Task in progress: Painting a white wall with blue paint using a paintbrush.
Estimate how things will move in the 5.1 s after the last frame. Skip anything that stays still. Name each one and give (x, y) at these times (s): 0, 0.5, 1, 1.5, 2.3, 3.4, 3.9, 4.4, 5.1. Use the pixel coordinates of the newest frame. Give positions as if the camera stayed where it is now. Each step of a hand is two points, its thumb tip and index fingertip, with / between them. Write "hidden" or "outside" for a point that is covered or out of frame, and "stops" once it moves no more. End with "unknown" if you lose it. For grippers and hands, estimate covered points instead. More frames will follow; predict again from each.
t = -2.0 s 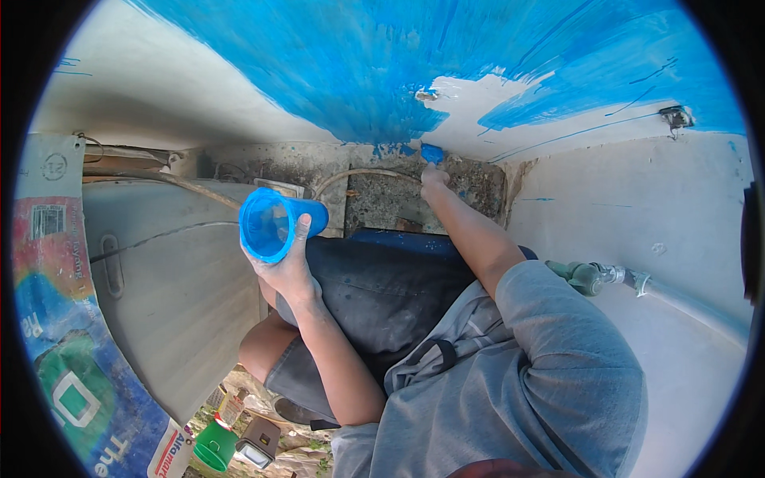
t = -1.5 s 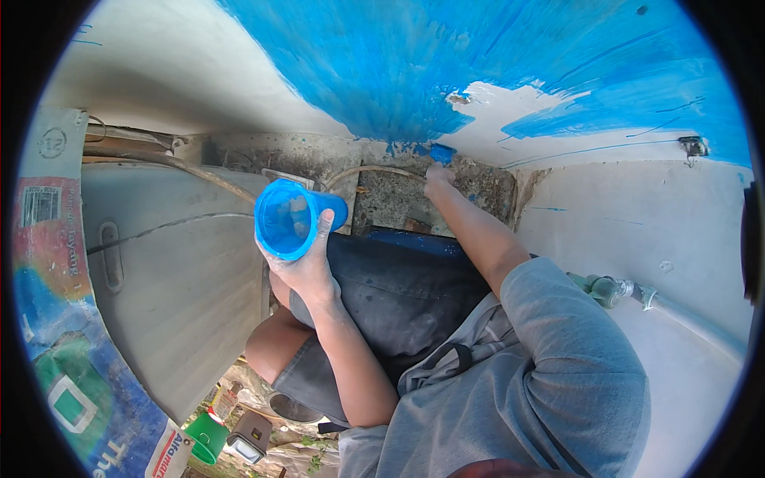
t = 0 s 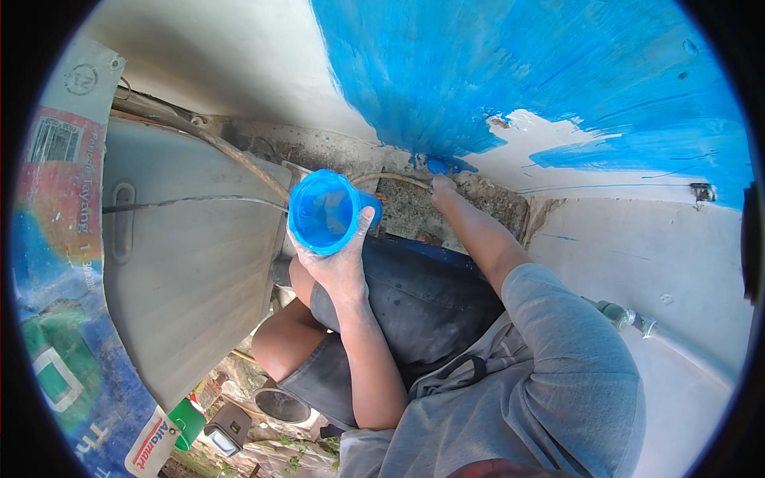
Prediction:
blue plastic paint cup: (330, 213) (337, 206) (345, 202) (336, 206) (346, 201) (331, 202) stops
blue paintbrush: (438, 168) (444, 165) (445, 162) (430, 161) (422, 167) (489, 155) (502, 161) (535, 146) (534, 148)
left hand: (375, 207)/(313, 190) (381, 204)/(317, 186) (392, 200)/(326, 181) (389, 200)/(323, 186) (383, 205)/(316, 189) (363, 194)/(305, 183) stops
right hand: (439, 173)/(438, 182) (438, 175)/(439, 180) (444, 166)/(442, 175) (439, 164)/(439, 173) (416, 181)/(417, 189) (485, 170)/(481, 172) (494, 180)/(485, 181) (527, 179)/(515, 172) (533, 182)/(516, 181)

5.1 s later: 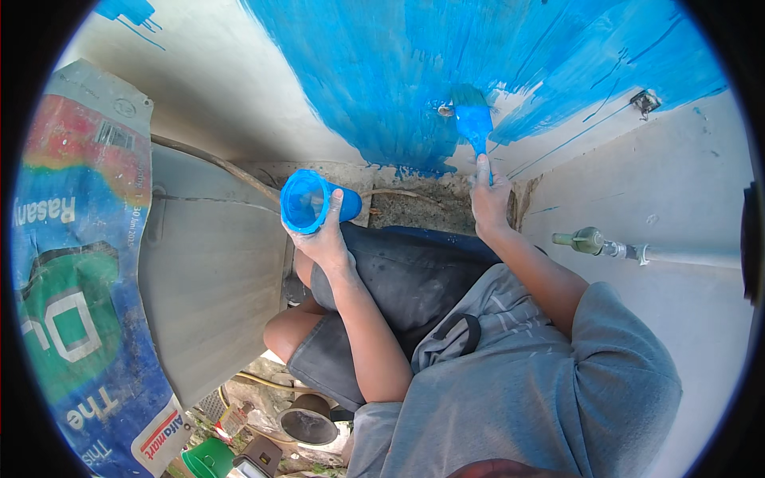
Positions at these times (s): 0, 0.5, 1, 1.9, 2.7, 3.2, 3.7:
blue paintbrush: (476, 128) (481, 136) (494, 143) (509, 126) (507, 136) (549, 83) (518, 99)
right hand: (483, 156)/(470, 162) (482, 165)/(474, 166) (494, 168)/(487, 170) (507, 153)/(493, 166) (507, 156)/(492, 169) (543, 119)/(522, 129) (518, 120)/(500, 130)

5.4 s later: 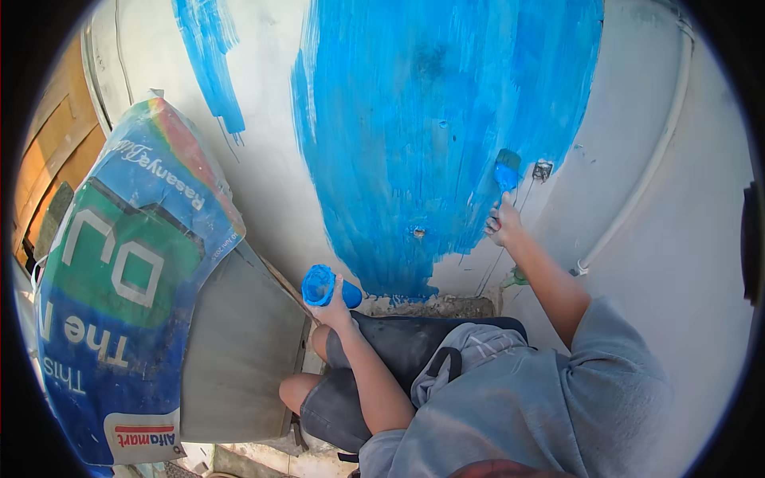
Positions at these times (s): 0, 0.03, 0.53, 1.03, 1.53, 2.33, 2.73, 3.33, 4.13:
blue paintbrush: (507, 177) (502, 184) outside (497, 162) (516, 20) (559, 17) (473, 193) (478, 164) (456, 209)
right hand: (506, 192)/(492, 204) (503, 196)/(489, 208) (546, 21)/(535, 30) (504, 172)/(498, 186) (523, 39)/(514, 52) (567, 40)/(557, 49) (480, 203)/(474, 216) (476, 192)/(470, 208) (456, 230)/(451, 244)

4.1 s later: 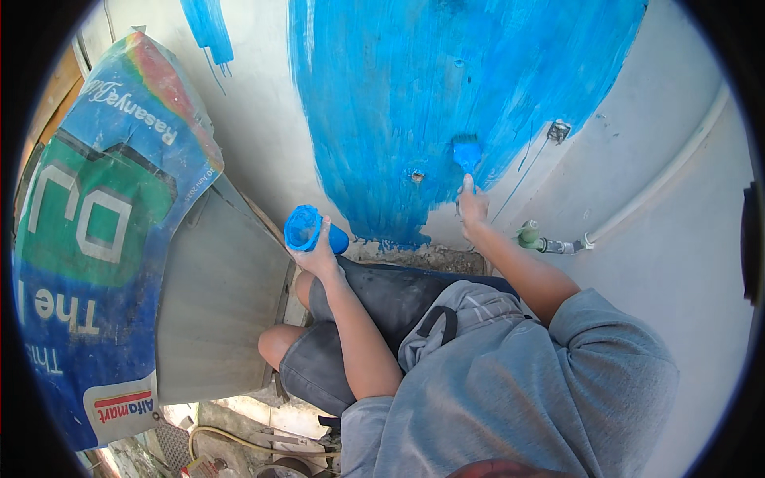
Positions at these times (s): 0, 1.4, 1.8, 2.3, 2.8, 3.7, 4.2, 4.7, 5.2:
blue plastic paint cup: (311, 229) (332, 216) (334, 221) (331, 225) (331, 225) (343, 219) stops
blue paintbrush: (467, 157) (451, 219) (412, 183) (361, 186) (369, 203) (351, 204) (345, 210) (343, 208) (349, 204)
left hand: (326, 217)/(293, 224) (356, 210)/(316, 205) (358, 222)/(320, 210) (354, 224)/(316, 214) (354, 222)/(320, 210) (360, 219)/(335, 204) (355, 218)/(330, 204) stops
right hand: (465, 178)/(457, 192) (456, 227)/(453, 242) (421, 213)/(416, 213) (396, 204)/(396, 194) (401, 205)/(400, 202) (344, 205)/(352, 202) (337, 213)/(344, 208) (335, 210)/(341, 207) (343, 201)/(350, 200)

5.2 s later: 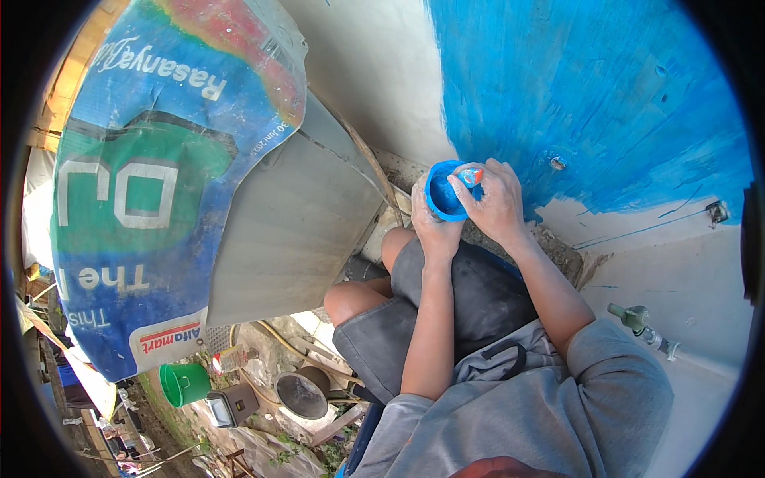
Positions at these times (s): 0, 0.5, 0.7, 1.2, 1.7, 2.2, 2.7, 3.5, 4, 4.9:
blue plastic paint cup: (451, 191) (443, 188) (450, 189) (451, 191) (456, 190) (456, 192) (445, 189) (445, 189) (428, 187) (422, 185)
blue paintbrush: (464, 182) (469, 177) (474, 177) (475, 181) (479, 181) (473, 187) (482, 178) (485, 177) (631, 142) hidden
left hand: (467, 194)/(438, 171) (464, 191)/(428, 169) (469, 192)/(435, 168) (466, 193)/(437, 169) (467, 194)/(439, 169) (469, 195)/(441, 171) (470, 194)/(431, 168) (465, 193)/(430, 170) (455, 194)/(411, 170) (449, 194)/(406, 170)
right hand: (457, 176)/(465, 176) (482, 162)/(484, 162) (494, 158)/(490, 163) (485, 170)/(487, 170) (488, 174)/(490, 171) (469, 183)/(475, 180) (515, 158)/(513, 157) (518, 177)/(509, 183) (650, 177)/(640, 169) unknown

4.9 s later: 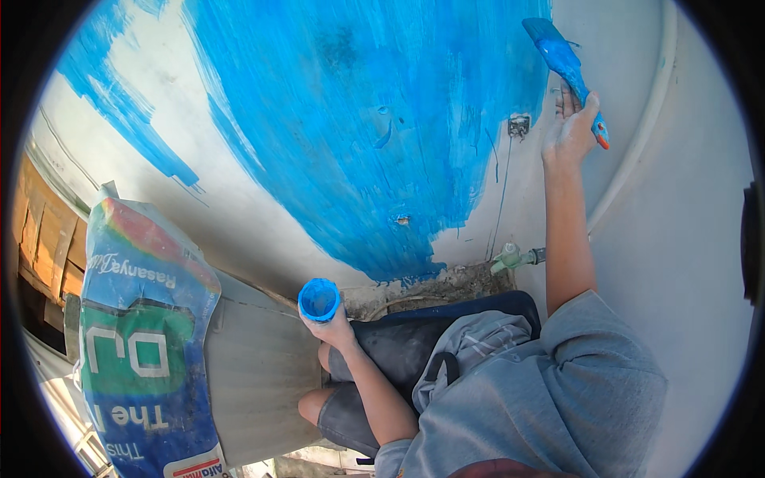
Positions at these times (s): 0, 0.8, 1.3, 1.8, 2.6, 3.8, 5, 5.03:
blue paintbrush: (565, 68) (525, 59) (522, 76) (391, 251) (443, 258) stops
right hand: (591, 94)/(582, 89) (548, 79)/(549, 79) (548, 96)/(546, 93) (388, 250)/(392, 248) (457, 265)/(447, 262) (457, 269)/(449, 265) (454, 268)/(442, 264) (456, 265)/(443, 261)

